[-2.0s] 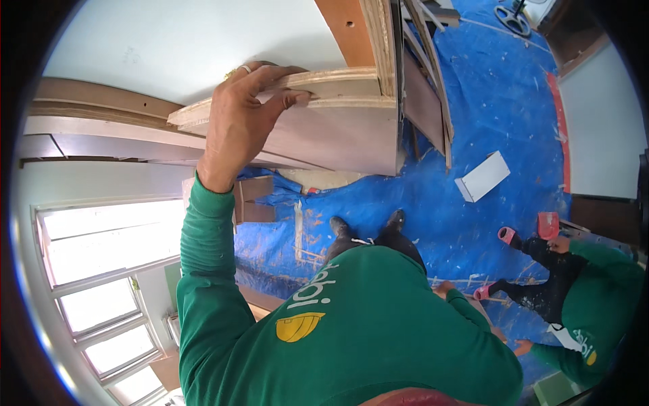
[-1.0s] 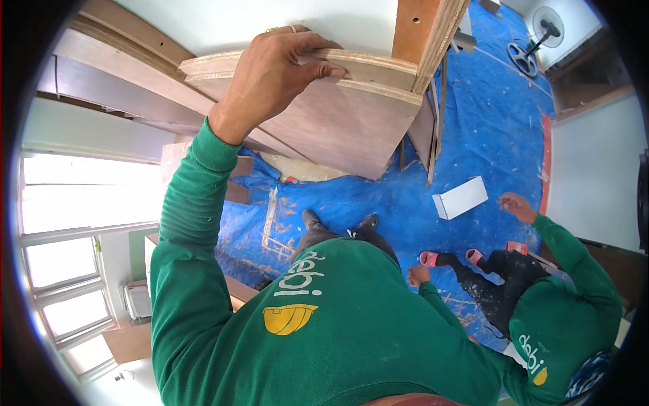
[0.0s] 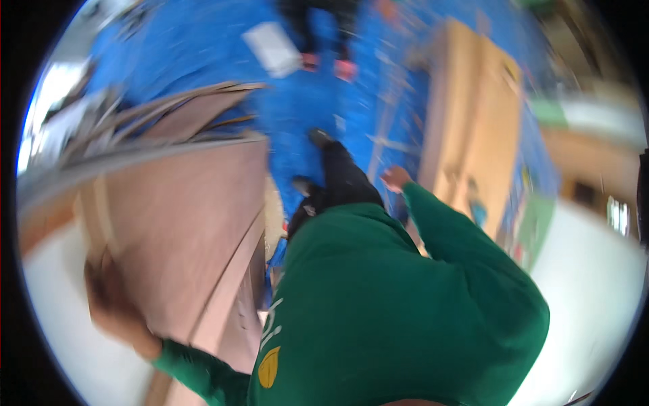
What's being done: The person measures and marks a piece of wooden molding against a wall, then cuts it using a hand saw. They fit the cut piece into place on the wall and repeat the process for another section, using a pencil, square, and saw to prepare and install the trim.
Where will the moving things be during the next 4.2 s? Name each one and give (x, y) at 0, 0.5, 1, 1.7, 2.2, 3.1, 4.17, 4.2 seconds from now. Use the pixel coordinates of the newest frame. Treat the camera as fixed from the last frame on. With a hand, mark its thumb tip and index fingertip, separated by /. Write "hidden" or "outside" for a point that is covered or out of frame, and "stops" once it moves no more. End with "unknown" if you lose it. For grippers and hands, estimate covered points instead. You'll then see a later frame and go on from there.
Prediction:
short plywood strip: (93, 244) (90, 275) (67, 251) (117, 289) (126, 296) stops
yellow pencil: hidden (454, 228) hidden hidden (114, 230) (56, 261) stops
left hand: (105, 265)/(93, 254) (85, 257)/(83, 263) (74, 244)/(78, 247) (102, 239)/(93, 252) (111, 248)/(100, 256) stops
right hand: (382, 181)/(383, 178) (375, 242)/(377, 247) (435, 227)/(436, 228) (429, 206)/(431, 206) (141, 172)/(133, 169) (75, 209)/(76, 194) (72, 209)/(79, 188) (71, 210)/(79, 189)

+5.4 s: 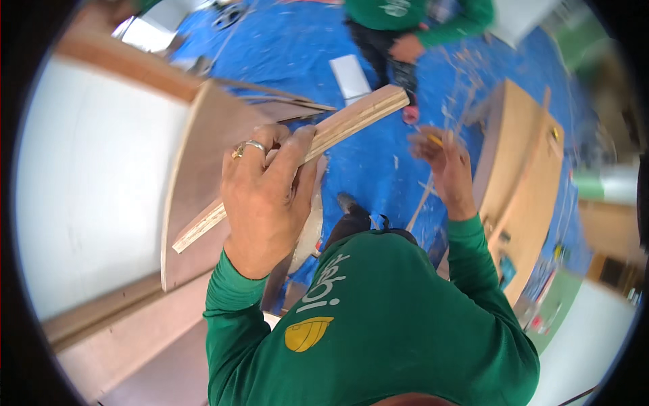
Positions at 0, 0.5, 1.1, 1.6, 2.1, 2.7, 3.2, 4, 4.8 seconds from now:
short plywood strip: (289, 157) (455, 242) (468, 245) (467, 219) (470, 216) (509, 251) (506, 248) (509, 239) (513, 222)
yellow pencil: (434, 139) (531, 290) (476, 311) (451, 324) (458, 336) (458, 336) (458, 336) (458, 336) hidden
long thin wooden trim: (521, 178) (521, 178) (521, 178) (521, 178) (476, 244) (454, 247) (429, 220) stops
left hand: (305, 159)/(311, 132) (457, 248)/(465, 233) (476, 254)/(469, 253) (481, 230)/(478, 220) (482, 225)/(478, 216) (507, 264)/(512, 257) (504, 263)/(509, 256) (511, 251)/(516, 241) (515, 233)/(521, 228)
right hand: (442, 133)/(423, 129) (487, 264)/(488, 249) (452, 296)/(452, 301) (433, 318)/(435, 327) (445, 275)/(453, 279) (432, 331)/(424, 334) (450, 311)/(442, 310) (395, 345)/(383, 345) (343, 355)/(335, 352)

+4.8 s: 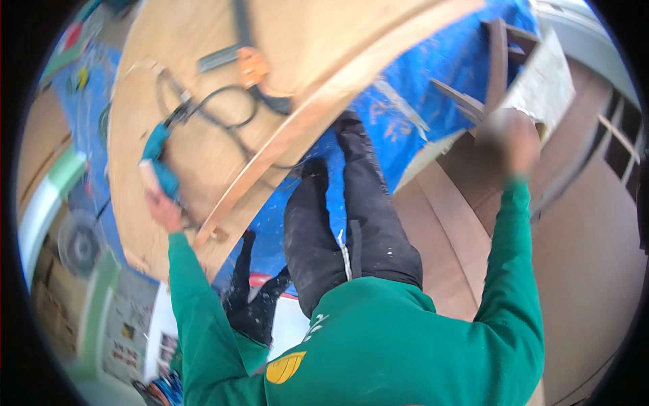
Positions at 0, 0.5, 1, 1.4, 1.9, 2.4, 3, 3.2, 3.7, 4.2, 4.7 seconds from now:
short plywood strip: (164, 203) (170, 205) (176, 208) stops
hand saw with orange and black handle: (246, 49) (244, 40) (157, 158) (160, 187) (163, 188) (156, 186) (159, 187) (169, 188) (169, 185) (162, 183) (150, 184)
left hand: (155, 191)/(147, 189) (161, 178)/(154, 179) (153, 172)/(160, 175) (155, 172)/(160, 176) (155, 173)/(161, 175) (158, 170)/(164, 176) (161, 171)/(166, 179) stops
right hand: (516, 109)/(518, 111) (273, 89)/(275, 59) (211, 162)/(179, 144) (199, 180)/(172, 168) (201, 179)/(175, 170) (196, 177)/(170, 169) (201, 180)/(173, 173) (210, 179)/(181, 172) (213, 178)/(185, 169) (203, 175)/(175, 169) (186, 174)/(159, 170)

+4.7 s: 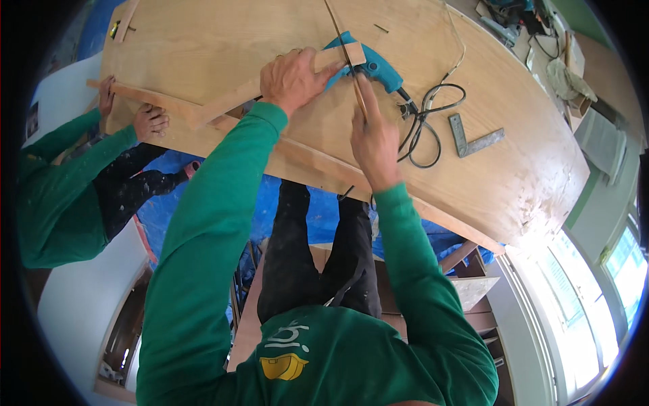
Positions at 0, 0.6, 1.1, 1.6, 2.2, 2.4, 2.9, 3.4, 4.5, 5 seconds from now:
short plywood strip: (276, 81) (274, 83) (274, 84) (276, 82) (274, 84) (276, 83) (276, 81) (273, 81) (235, 276) (240, 306)
hand saw with orange and black handle: (352, 71) (356, 92) (359, 105) (392, 138) (367, 126) (360, 115) (357, 102) (429, 250) (491, 172) hidden
left hand: (341, 70)/(308, 64) (339, 70)/(307, 64) (339, 74)/(305, 69) (337, 77)/(311, 55) (336, 77)/(318, 55) (337, 76)/(318, 54) (336, 78)/(317, 58) (331, 79)/(312, 57) (242, 268)/(237, 237) (205, 291)/(222, 282)
right hand: (358, 113)/(364, 79) (363, 139)/(369, 107) (362, 148)/(369, 116) (392, 193)/(403, 165) (374, 170)/(381, 139) (366, 161)/(373, 130) (361, 149)/(369, 115) (421, 258)/(434, 243) (423, 206)/(427, 190) (330, 170)/(332, 169)

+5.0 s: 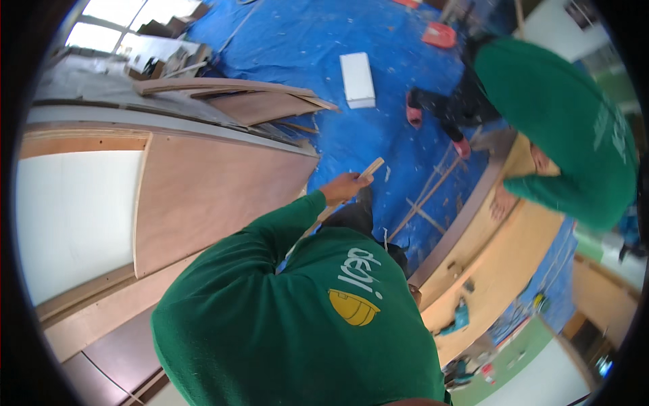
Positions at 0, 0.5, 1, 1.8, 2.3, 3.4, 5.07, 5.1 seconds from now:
short plywood strip: (335, 203) (315, 159) (319, 196) (275, 59) (271, 51) (201, 25) (189, 10) (189, 11)
left hand: (374, 180)/(364, 188) (332, 151)/(325, 154) (325, 190)/(324, 193) (279, 53)/(281, 59) (276, 47)/(277, 50) (199, 23)/(200, 25) (191, 8)/(191, 10) (192, 9)/(192, 11)
right hand: (407, 286)/(405, 285) (437, 206)/(437, 205) (421, 116)/(420, 122) (372, 13)/(372, 16) outside outside (206, 3)/(212, 1) (206, 4)/(212, 1)

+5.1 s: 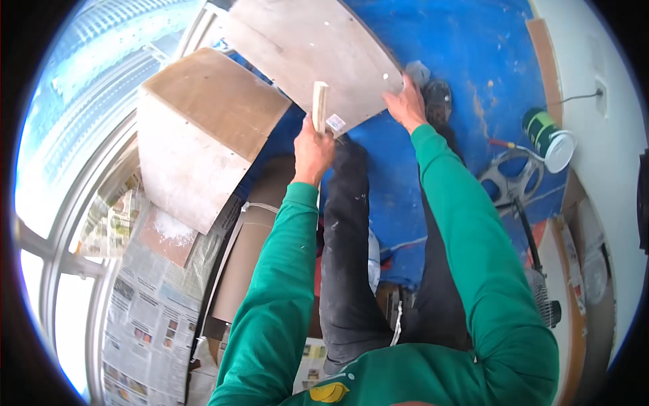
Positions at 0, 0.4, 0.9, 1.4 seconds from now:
short plywood strip: (318, 147) (300, 146) (287, 160) (286, 160)
hinged wooden toolbox lid: (312, 56) (281, 82) (259, 104) (255, 98)
left hand: (328, 128)/(315, 112) (318, 118)/(282, 106) (306, 139)/(273, 127) (308, 146)/(276, 130)
right hand: (387, 96)/(407, 74) (349, 176)/(368, 141) (361, 103)/(365, 96) (328, 62)/(335, 55)

